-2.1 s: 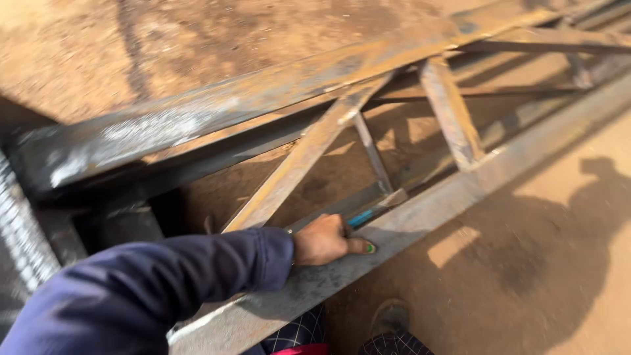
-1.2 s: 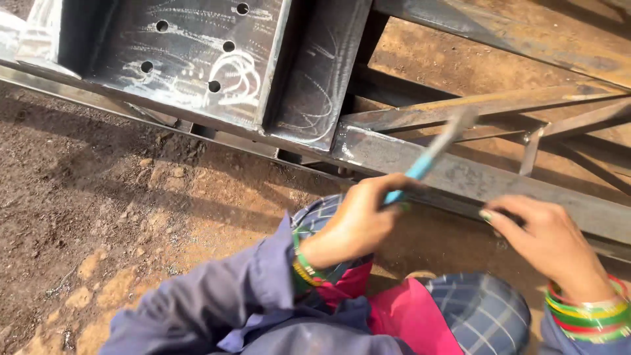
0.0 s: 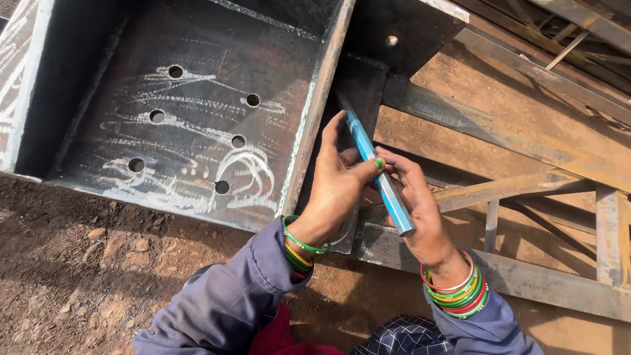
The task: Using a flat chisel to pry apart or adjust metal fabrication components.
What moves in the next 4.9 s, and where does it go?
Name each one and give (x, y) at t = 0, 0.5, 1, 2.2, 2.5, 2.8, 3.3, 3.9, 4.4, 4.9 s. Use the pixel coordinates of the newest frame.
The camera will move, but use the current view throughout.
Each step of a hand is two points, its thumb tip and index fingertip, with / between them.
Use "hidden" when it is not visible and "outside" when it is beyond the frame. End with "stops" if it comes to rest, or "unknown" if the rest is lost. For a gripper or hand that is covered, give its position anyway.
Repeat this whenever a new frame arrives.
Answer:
blue flat steel chisel: (372, 158) (384, 144) (514, 116) (533, 82) (478, 103) (521, 89) (517, 91) (513, 101) (459, 143) (404, 134)
left hand: (378, 158)/(345, 113) (379, 170)/(391, 123) (336, 137)/(323, 80) (325, 144)/(333, 105) (320, 140)/(333, 106) (320, 143)/(333, 114) (319, 141)/(332, 119) (320, 140)/(333, 125) (319, 141)/(331, 127) (320, 142)/(330, 131)
right hand: (389, 206)/(394, 151) (391, 150)/(377, 146) (511, 134)/(521, 93) (549, 114)/(548, 85) (483, 113)/(473, 84) (526, 106)/(516, 75) (520, 101)/(511, 78) (519, 113)/(503, 80) (458, 156)/(453, 136) (397, 136)/(395, 125)

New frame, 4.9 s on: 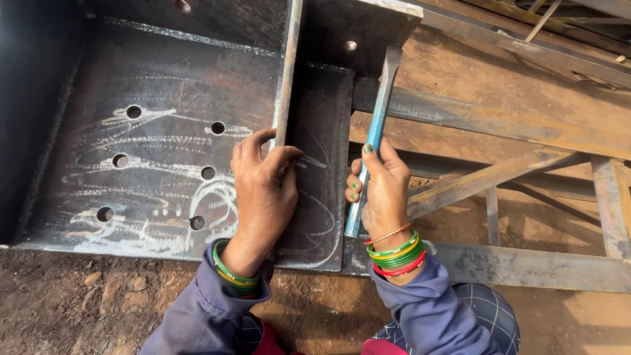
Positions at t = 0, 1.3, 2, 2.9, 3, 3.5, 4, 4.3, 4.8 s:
blue flat steel chisel: (374, 143) (374, 131) (357, 145) (352, 138) (358, 136) (348, 155) (380, 159) (404, 114) (373, 59)
left hand: (287, 164)/(295, 153) (289, 165)/(297, 152) (289, 165)/(297, 153) (290, 163)/(297, 151) (288, 163)/(296, 152) (302, 175)/(303, 151) (397, 153)/(394, 143) (409, 105)/(387, 79) (373, 42)/(338, 25)
right hand: (366, 146)/(364, 135) (368, 151)/(367, 129) (355, 154)/(349, 142) (349, 148)/(343, 134) (355, 144)/(347, 135) (349, 164)/(337, 154) (450, 192)/(436, 175) (467, 180)/(469, 166) (446, 191)/(444, 169)

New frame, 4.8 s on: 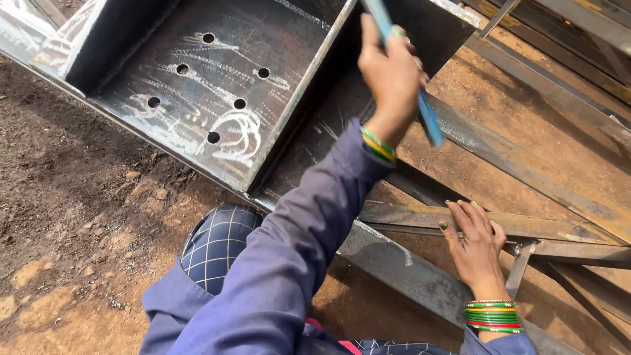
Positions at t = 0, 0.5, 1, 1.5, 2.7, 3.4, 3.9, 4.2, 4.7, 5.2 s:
blue flat steel chisel: (398, 54) (405, 89) (413, 116) (413, 88) (403, 106) (406, 113) (427, 116) (420, 115) (433, 129) (388, 126)
left hand: (398, 36)/(378, 16) (417, 80)/(389, 50) (416, 93)/(391, 53) (424, 72)/(396, 38) (409, 80)/(384, 42) (415, 90)/(389, 57) (421, 87)/(395, 62) (411, 76)/(396, 63) (422, 90)/(414, 84) (387, 92)/(365, 76)
right hand: (442, 223)/(450, 202) (446, 216)/(449, 214) (445, 214)/(450, 213) (445, 215)/(449, 215) (443, 214)/(446, 215) (446, 219)/(450, 219) (452, 218)/(458, 221) (448, 217)/(452, 223) (442, 218)/(446, 220) (439, 217)/(443, 218)

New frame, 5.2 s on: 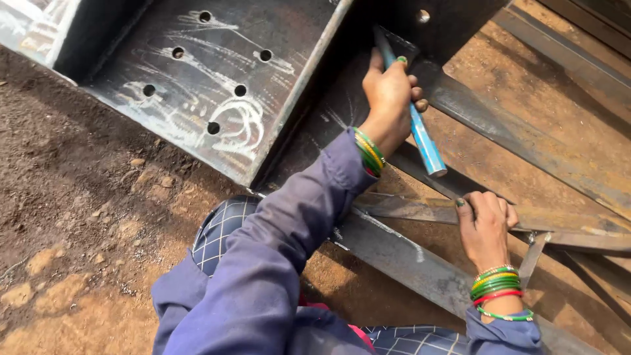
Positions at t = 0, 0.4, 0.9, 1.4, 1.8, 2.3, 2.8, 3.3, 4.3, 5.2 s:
blue flat steel chisel: (407, 102) (391, 108) (360, 133) (365, 105) (371, 67) hidden hidden hidden hidden (344, 135)
left hand: (406, 62)/(382, 46) (394, 77)/(366, 53) (355, 163)/(360, 144) (365, 127)/(368, 114) (376, 81)/(368, 61) unknown

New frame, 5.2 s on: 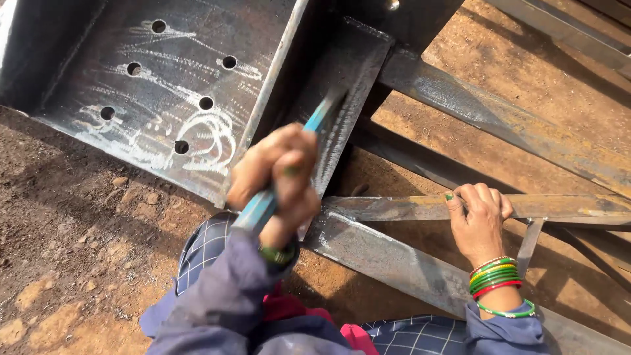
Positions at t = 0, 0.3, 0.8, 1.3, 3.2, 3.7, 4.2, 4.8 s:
blue flat steel chisel: (291, 158) (296, 168) (332, 117) (403, 23) hidden hidden hidden (391, 141)
left hand: (300, 130)/(307, 138) (311, 149)/(309, 167) (347, 100)/(343, 105) (465, 1)/(450, 11) unknown

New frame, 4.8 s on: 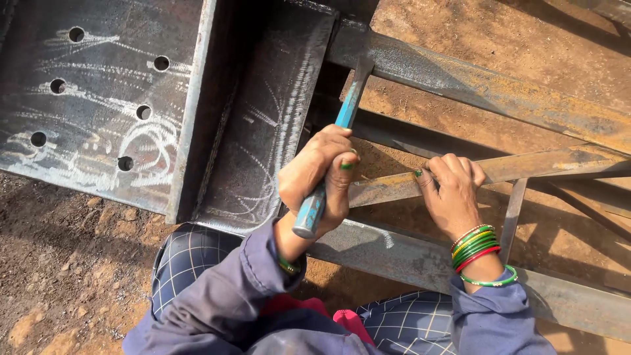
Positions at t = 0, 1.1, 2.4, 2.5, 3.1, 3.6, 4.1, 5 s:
blue flat steel chisel: (336, 143) (311, 168) (326, 129) (327, 103) (311, 158) (321, 129) (321, 97) (317, 134)
left hand: (356, 156)/(354, 157) (353, 157)/(335, 164) (377, 160)/(346, 155) (374, 150)/(345, 148) (359, 132)/(335, 144) (370, 126)/(351, 127) (361, 100)/(344, 102) (354, 132)/(342, 138)

